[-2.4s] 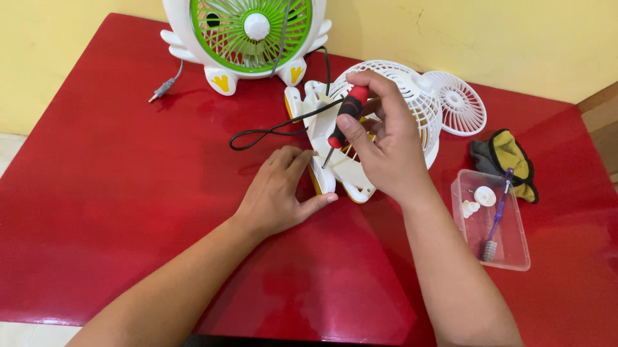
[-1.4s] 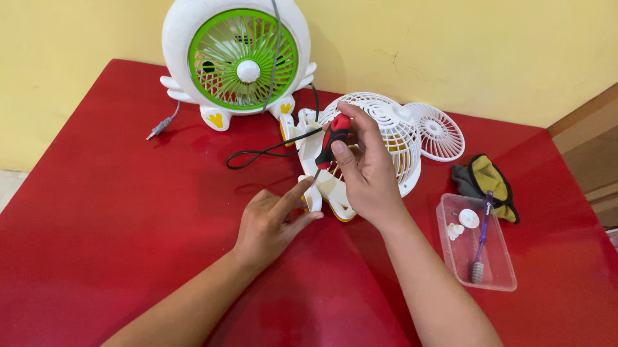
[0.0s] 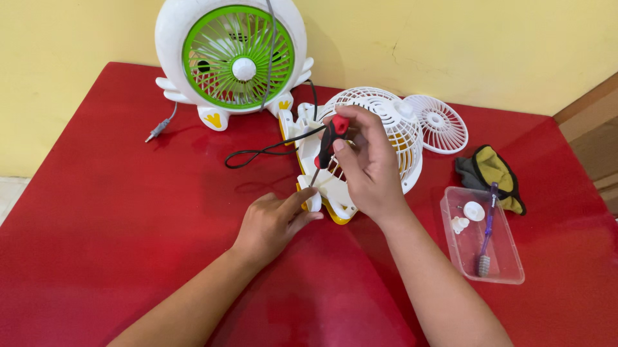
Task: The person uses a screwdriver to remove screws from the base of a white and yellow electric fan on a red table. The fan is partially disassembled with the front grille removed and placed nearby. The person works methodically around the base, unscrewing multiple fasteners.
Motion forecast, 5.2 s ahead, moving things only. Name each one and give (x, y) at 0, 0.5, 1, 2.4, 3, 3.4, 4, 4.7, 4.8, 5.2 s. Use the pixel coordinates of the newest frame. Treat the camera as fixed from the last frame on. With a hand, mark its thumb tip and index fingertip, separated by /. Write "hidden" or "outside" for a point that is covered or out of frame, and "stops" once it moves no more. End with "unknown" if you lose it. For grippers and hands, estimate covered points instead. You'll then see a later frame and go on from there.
right hand: (334, 145)/(339, 114) (331, 146)/(332, 117) (319, 155)/(331, 123) (333, 144)/(335, 124) (328, 146)/(327, 118) (333, 150)/(321, 125) (319, 156)/(320, 131) (312, 164)/(324, 121) (313, 161)/(320, 122) (319, 158)/(325, 124)

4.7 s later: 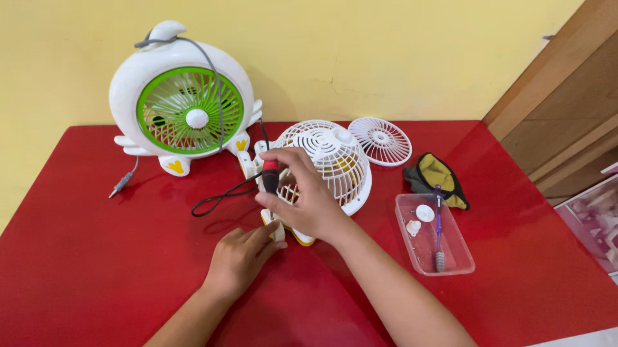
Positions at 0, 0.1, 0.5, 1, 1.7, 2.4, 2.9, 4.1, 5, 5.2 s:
red and black screwdriver: (270, 184) (271, 183) (274, 183) (278, 186) (275, 183) (394, 138) (418, 174) (352, 213) (354, 220) (342, 238)
white and yellow electric fan: (317, 174) (317, 173) (318, 175) (319, 176) (318, 174) (312, 175) (308, 180) (312, 197) (326, 198) (326, 196)
left hand: (282, 245)/(274, 222) (282, 245)/(275, 223) (283, 246)/(275, 224) (284, 248)/(278, 225) (284, 247)/(276, 226) (284, 246)/(276, 227) (283, 250)/(276, 232) (303, 310)/(315, 257) (272, 247)/(260, 221) (276, 259)/(266, 230)
right hand: (263, 196)/(266, 156) (264, 193)/(265, 157) (269, 189)/(270, 159) (270, 189)/(264, 173) (276, 190)/(266, 153) (388, 144)/(397, 105) (413, 174)/(426, 150) (344, 203)/(353, 168) (328, 227)/(334, 199) (318, 263)/(321, 224)

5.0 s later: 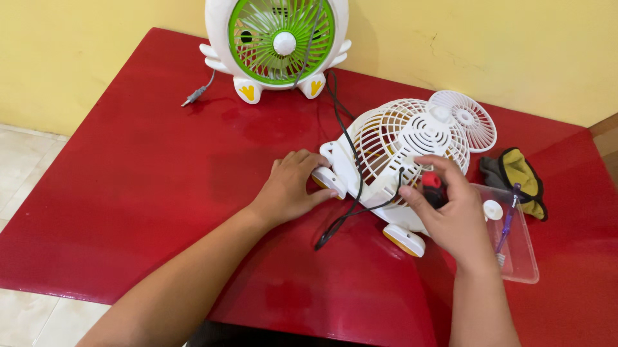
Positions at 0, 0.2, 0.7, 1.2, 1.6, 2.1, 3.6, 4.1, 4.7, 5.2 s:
red and black screwdriver: (433, 192) (412, 206) (394, 215) (386, 223) (394, 214) (404, 201) (369, 150) (362, 166) (358, 166) (361, 171)
white and yellow electric fan: (402, 162) (406, 160) (401, 143) (408, 131) (397, 128) (385, 131) (380, 138) (382, 136) stops
left hand: (332, 196)/(326, 168) (334, 209)/(331, 178) (328, 197)/(323, 178) (322, 186)/(321, 171) (328, 193)/(323, 177) (332, 200)/(326, 181) (332, 200)/(332, 185) stops
right hand: (401, 191)/(415, 165) (379, 224)/(391, 186) (381, 216)/(377, 197) (381, 225)/(369, 204) (385, 213)/(376, 194) (387, 199)/(385, 182) (368, 131)/(375, 127) (361, 153)/(361, 145) (359, 174)/(351, 154) (361, 142)/(358, 148)

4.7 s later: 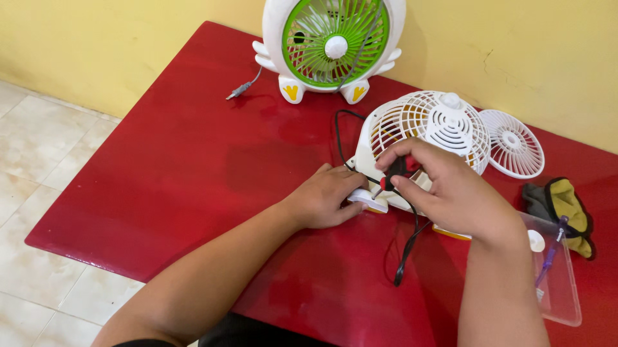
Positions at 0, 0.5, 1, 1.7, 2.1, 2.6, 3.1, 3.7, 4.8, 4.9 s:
right hand: (393, 183)/(387, 162) (400, 152)/(395, 157) (396, 178)/(404, 149) (413, 169)/(406, 155) (421, 167)/(414, 165) (416, 168)/(410, 159) (413, 168)/(410, 155) (397, 180)/(393, 156) (388, 175)/(402, 152) (391, 175)/(409, 157)

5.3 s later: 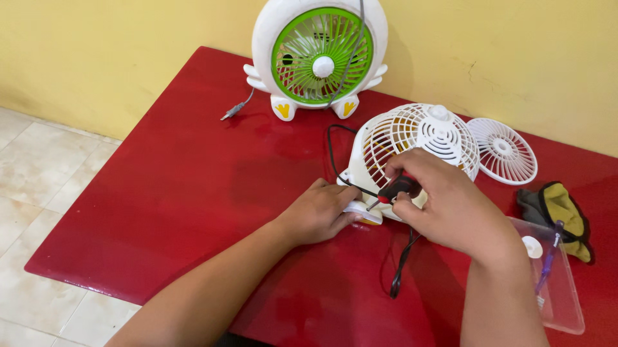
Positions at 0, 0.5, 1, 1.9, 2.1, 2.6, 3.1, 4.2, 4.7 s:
right hand: (393, 198)/(389, 168) (382, 195)/(386, 165) (383, 193)/(389, 166) (381, 186)/(393, 166) (390, 202)/(386, 176) (387, 198)/(388, 173) (383, 198)/(386, 172) (381, 186)/(385, 163) (379, 182)/(384, 163)

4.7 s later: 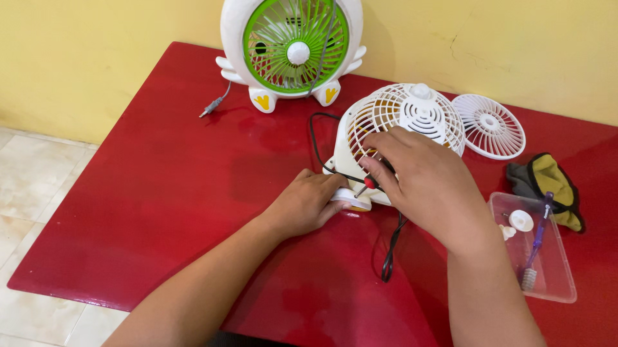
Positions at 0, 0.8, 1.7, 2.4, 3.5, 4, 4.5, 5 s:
right hand: (364, 166)/(368, 146) (362, 175)/(368, 149) (362, 183)/(363, 162) (368, 178)/(369, 149) (363, 175)/(361, 153) (369, 170)/(368, 146) (358, 188)/(362, 157) (369, 179)/(369, 158)

